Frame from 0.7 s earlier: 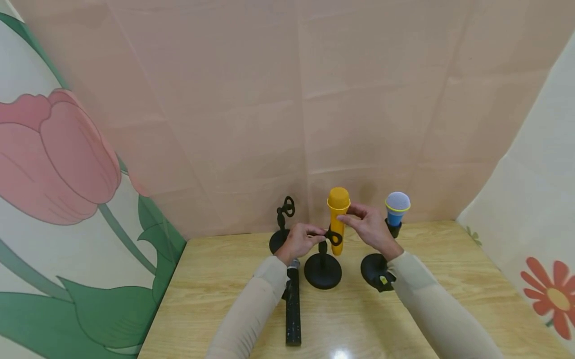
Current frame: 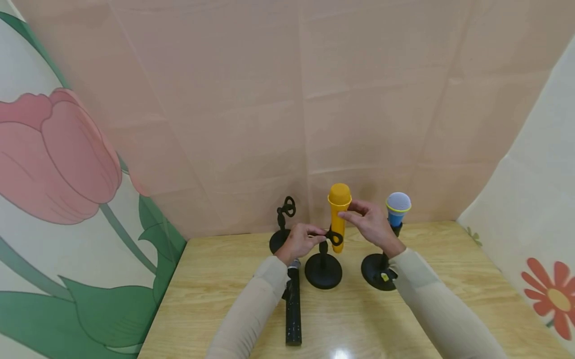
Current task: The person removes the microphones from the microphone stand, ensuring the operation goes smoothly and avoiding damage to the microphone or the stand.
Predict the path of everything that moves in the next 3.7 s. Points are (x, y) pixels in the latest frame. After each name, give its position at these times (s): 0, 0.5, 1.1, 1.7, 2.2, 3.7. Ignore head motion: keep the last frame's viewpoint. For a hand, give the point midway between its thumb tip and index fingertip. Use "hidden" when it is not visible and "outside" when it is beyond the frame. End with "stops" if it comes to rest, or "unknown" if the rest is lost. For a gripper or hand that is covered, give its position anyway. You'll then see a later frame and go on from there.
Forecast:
yellow microphone: (339, 217) (339, 215) (338, 211) (339, 207) (339, 204) hidden
right hand: (350, 208) (350, 206) (349, 202) (350, 198) (350, 194) unknown

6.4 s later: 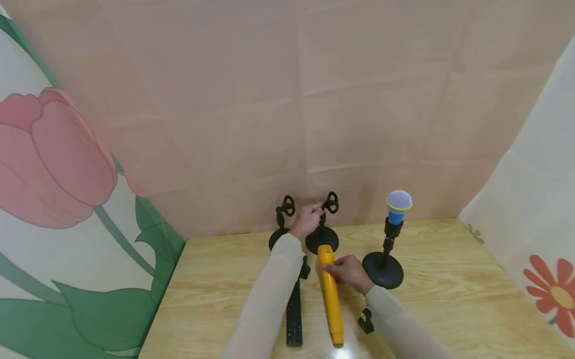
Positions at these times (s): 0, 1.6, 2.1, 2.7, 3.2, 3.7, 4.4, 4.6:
left hand: (333, 205) (334, 221) (342, 225) (362, 231) (389, 237) (398, 236) (406, 236) (406, 237)

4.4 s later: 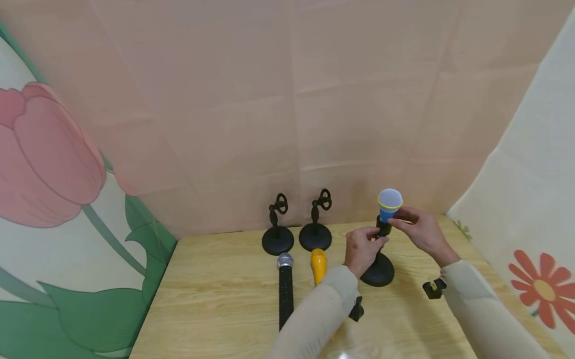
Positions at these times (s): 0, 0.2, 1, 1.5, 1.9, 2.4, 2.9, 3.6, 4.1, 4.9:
blue toy microphone: (387, 212) (386, 214) (385, 218) (386, 221) (386, 219) (387, 217) (388, 213) (390, 210) (390, 208) (394, 203)
black microphone stand with U-shaped clip: (379, 249) (378, 252) (372, 255) (367, 255) stops
left hand: (397, 233) (397, 234) (391, 236) (386, 236) stops
right hand: (401, 215) (401, 217) (399, 218) (398, 220) (398, 217) (398, 215) (400, 212) (403, 207) (403, 205) (406, 201)

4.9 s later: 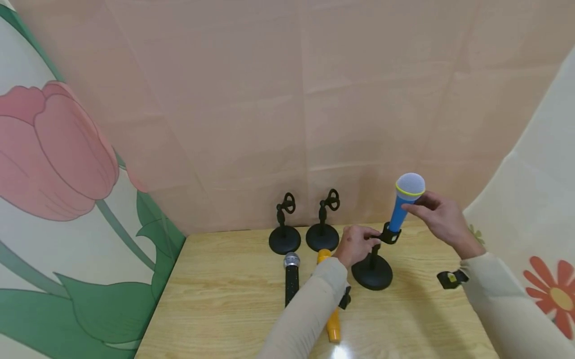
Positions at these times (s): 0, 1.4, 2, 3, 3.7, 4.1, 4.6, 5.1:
blue toy microphone: (403, 203) (403, 226) (400, 254) (379, 290) (370, 290) (368, 291) stops
black microphone stand with U-shaped clip: (375, 255) (368, 244) (368, 234) (365, 224) stops
left hand: (393, 239) (385, 227) (385, 219) (380, 212) (374, 221) (361, 232) (335, 245) (311, 258)
right hand: (417, 202) (416, 223) (413, 249) (389, 280) (380, 278) (377, 279) stops

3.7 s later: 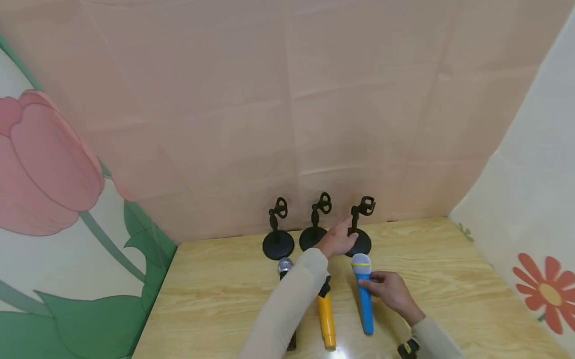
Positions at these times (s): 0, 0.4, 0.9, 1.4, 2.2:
left hand: (366, 223) (354, 235) (329, 249) (305, 262) (282, 261)

